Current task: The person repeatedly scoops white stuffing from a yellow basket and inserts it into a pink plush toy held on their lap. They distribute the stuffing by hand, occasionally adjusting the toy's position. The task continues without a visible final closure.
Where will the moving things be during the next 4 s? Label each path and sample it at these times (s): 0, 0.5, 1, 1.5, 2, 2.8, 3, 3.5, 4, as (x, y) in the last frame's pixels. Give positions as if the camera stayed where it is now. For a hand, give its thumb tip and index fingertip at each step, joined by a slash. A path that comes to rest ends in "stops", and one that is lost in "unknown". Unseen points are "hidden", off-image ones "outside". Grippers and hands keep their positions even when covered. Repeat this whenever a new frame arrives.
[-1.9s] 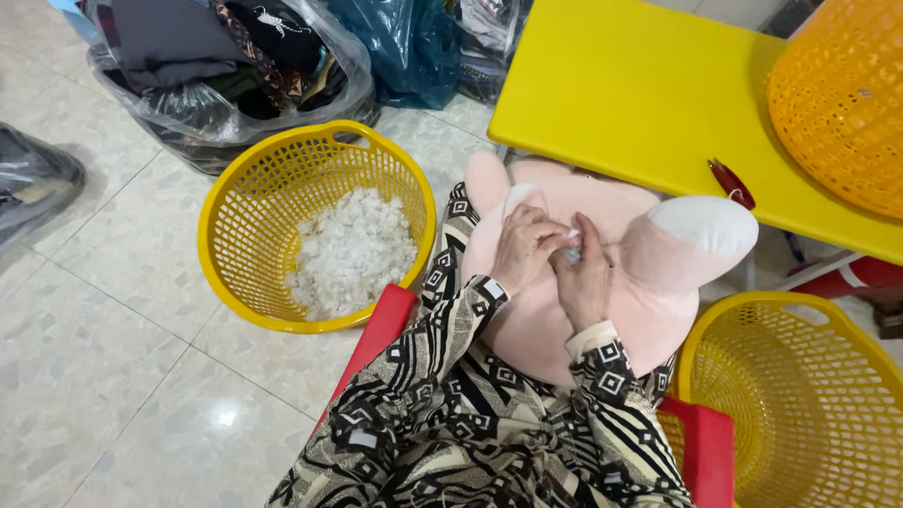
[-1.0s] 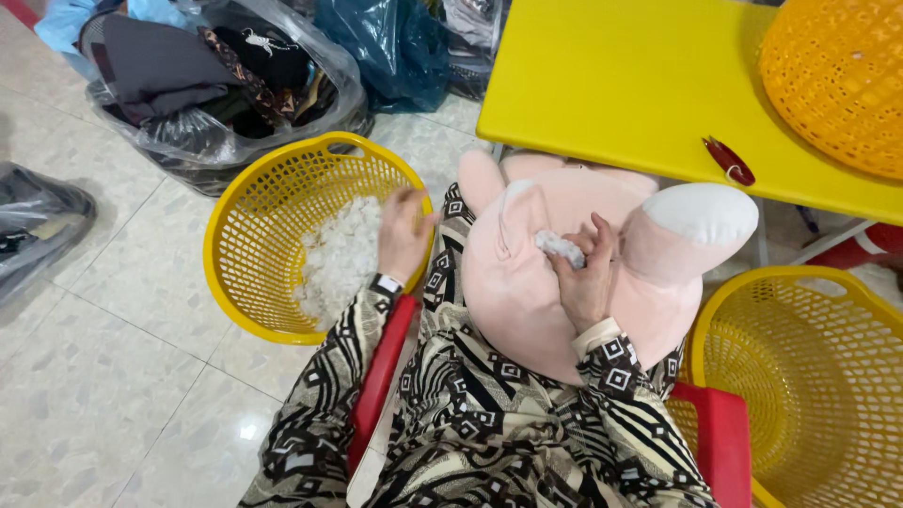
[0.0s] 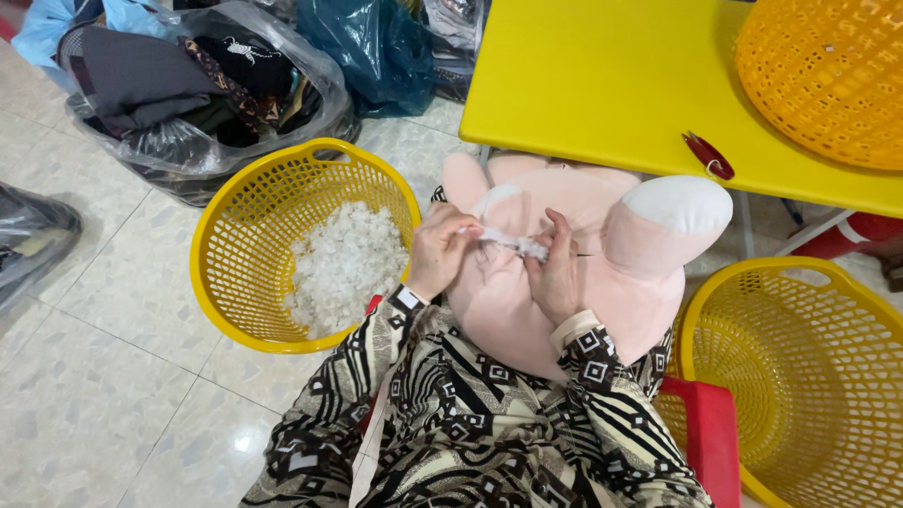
left hand: (471, 228)/(471, 224) (388, 237)/(357, 201) (550, 263)/(552, 208) (535, 254)/(536, 213) (541, 280)/(535, 214) (561, 246)/(554, 181) (643, 197)/(640, 152) (672, 232)/(696, 205) (694, 235)/(712, 212)
right hand: (528, 253)/(553, 211) (535, 251)/(550, 231) (553, 251)/(554, 247) (573, 232)/(578, 230) (375, 273)/(353, 223) (732, 219)/(757, 194) (696, 237)/(739, 199) (708, 226)/(723, 207) (784, 212)/(768, 216)

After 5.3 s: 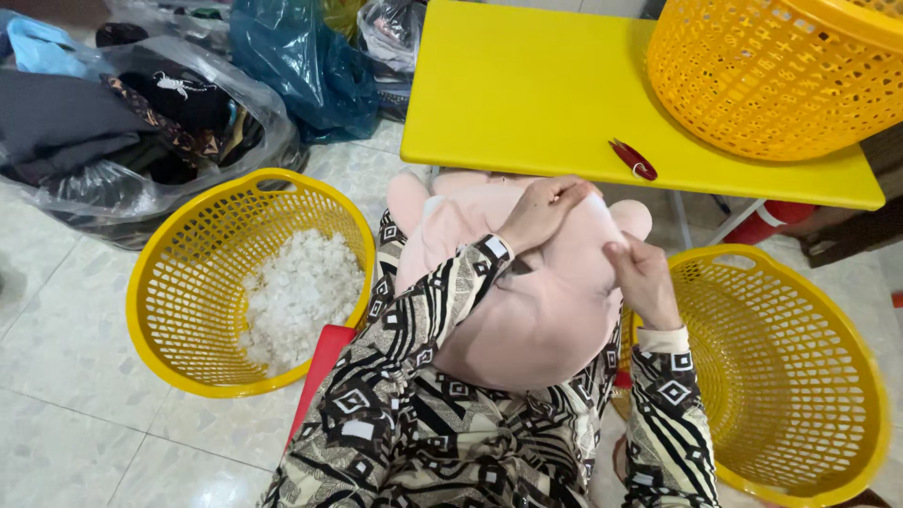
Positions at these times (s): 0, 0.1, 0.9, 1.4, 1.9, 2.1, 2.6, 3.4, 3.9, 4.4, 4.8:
left hand: (589, 192)/(598, 191) (584, 196)/(594, 191) (524, 217)/(525, 195) (486, 283)/(474, 247) (488, 313)/(461, 221) (491, 306)/(467, 222) (499, 270)/(491, 255) (501, 293)/(476, 226) (501, 297)/(487, 233) (492, 278)/(485, 265) (494, 282)/(491, 259)
right hand: (607, 246)/(602, 238) (621, 239)/(631, 217) (600, 247)/(623, 248) (515, 266)/(501, 254) (498, 274)/(499, 251) (503, 267)/(503, 261) (517, 254)/(518, 251) (434, 252)/(429, 229) (491, 267)/(490, 262) (488, 236)/(489, 230) (419, 263)/(412, 230)

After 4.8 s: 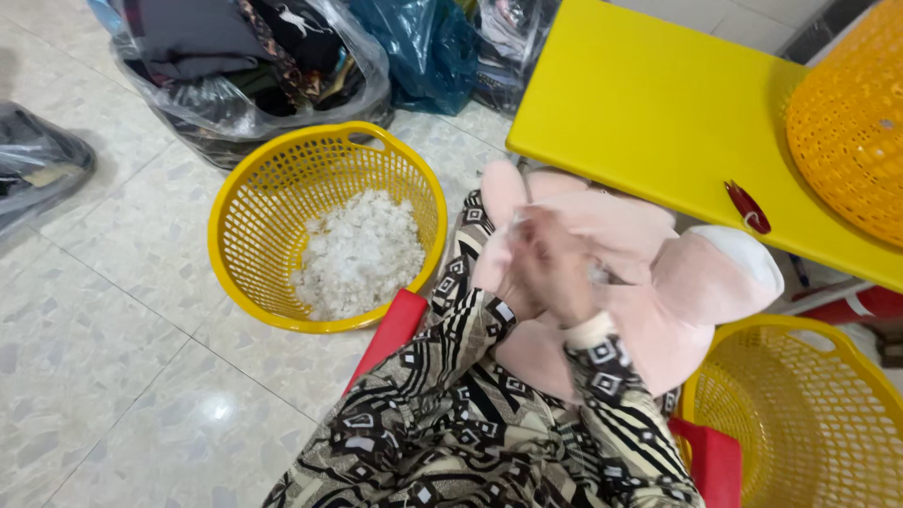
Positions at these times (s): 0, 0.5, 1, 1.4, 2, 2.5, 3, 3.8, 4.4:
pink plush toy: (610, 288) (605, 291) (599, 294) (608, 290) (596, 290) stops
left hand: (579, 283)/(581, 260) (588, 247)/(586, 244) (567, 245)/(571, 237) (371, 189)/(364, 178) (608, 262)/(616, 225) (596, 290)/(595, 272) (580, 277)/(586, 272) (580, 305)/(582, 243) (578, 283)/(589, 266)
right hand: (516, 246)/(522, 212) (597, 279)/(650, 235) (580, 278)/(597, 239) (601, 282)/(616, 245) (608, 290)/(619, 275) (608, 285)/(615, 275) (673, 271)/(677, 267) (603, 289)/(610, 269) (598, 277)/(598, 271)

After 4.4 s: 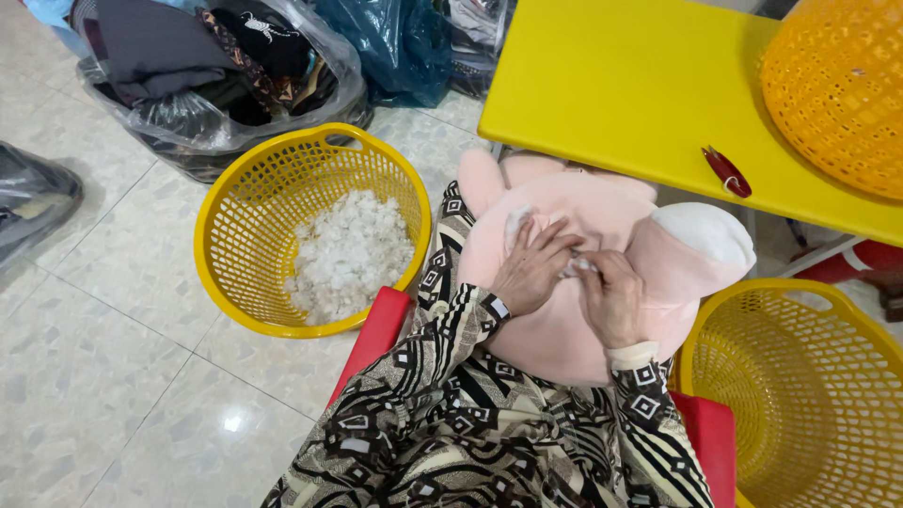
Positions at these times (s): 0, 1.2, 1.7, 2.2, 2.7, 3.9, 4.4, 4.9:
pink plush toy: (581, 275) (599, 269) (609, 266) (602, 264) (597, 270) (585, 274) (592, 271) (585, 270)
left hand: (566, 273)/(575, 254) (630, 256)/(630, 214) (737, 221)/(744, 210) (696, 196)/(697, 196) (715, 197)/(715, 213) (583, 304)/(572, 263) (579, 304)/(555, 229) (582, 264)/(578, 250)
right hand: (583, 265)/(583, 259) (707, 259)/(763, 228) (759, 262)/(757, 251) (698, 256)/(752, 226) (710, 262)/(698, 246) (591, 262)/(590, 248) (602, 255)/(595, 244) (609, 252)/(605, 250)

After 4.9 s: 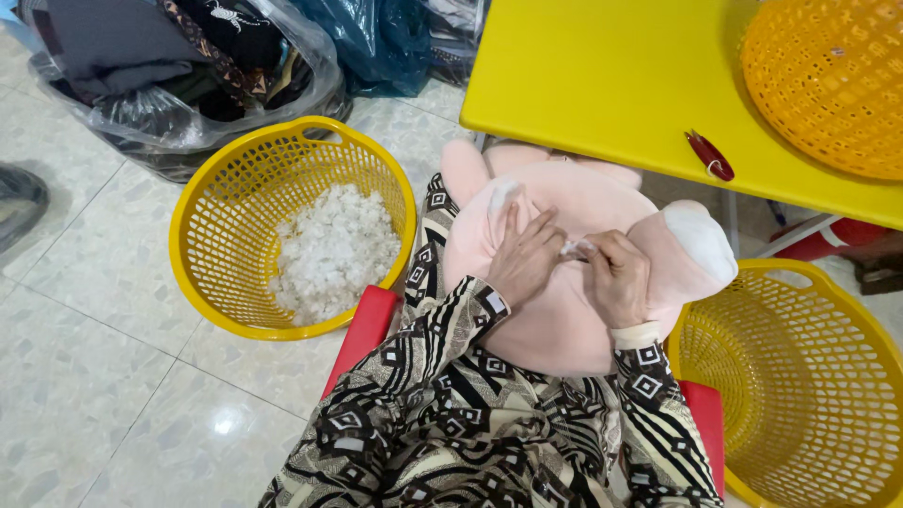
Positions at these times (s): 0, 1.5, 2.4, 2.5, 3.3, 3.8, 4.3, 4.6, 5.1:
left hand: (564, 259)/(560, 245) (561, 286)/(544, 222) (565, 288)/(550, 229) (562, 280)/(549, 232) (561, 269)/(543, 233) (548, 291)/(513, 217) (555, 282)/(544, 239) (550, 269)/(543, 252) (544, 271)/(549, 256)
right hand: (591, 246)/(586, 245) (543, 273)/(559, 235) (572, 259)/(568, 257) (568, 259)/(565, 255) (506, 225)/(505, 221) (521, 235)/(523, 229) (553, 263)/(553, 261) (572, 260)/(571, 259) (564, 263)/(563, 262)

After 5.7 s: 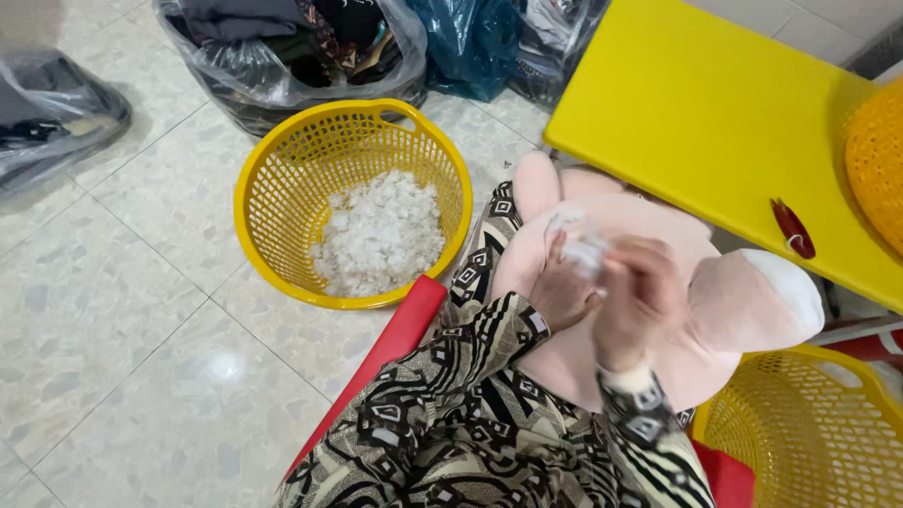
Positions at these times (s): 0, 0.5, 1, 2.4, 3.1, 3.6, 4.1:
pink plush toy: (624, 294) (625, 304) (629, 306) (624, 301) (623, 302) (638, 311) (636, 313)
left hand: (605, 296)/(609, 274) (619, 314)/(607, 256) (617, 323)/(611, 250) (606, 286)/(611, 240) (602, 281)/(600, 269) (588, 267)/(587, 264) (443, 170)/(445, 169)
right hand: (603, 258)/(601, 255) (588, 257)/(587, 248) (616, 292)/(617, 281) (678, 296)/(680, 293) (628, 270)/(651, 245) (596, 288)/(601, 274) (606, 294)/(622, 276)

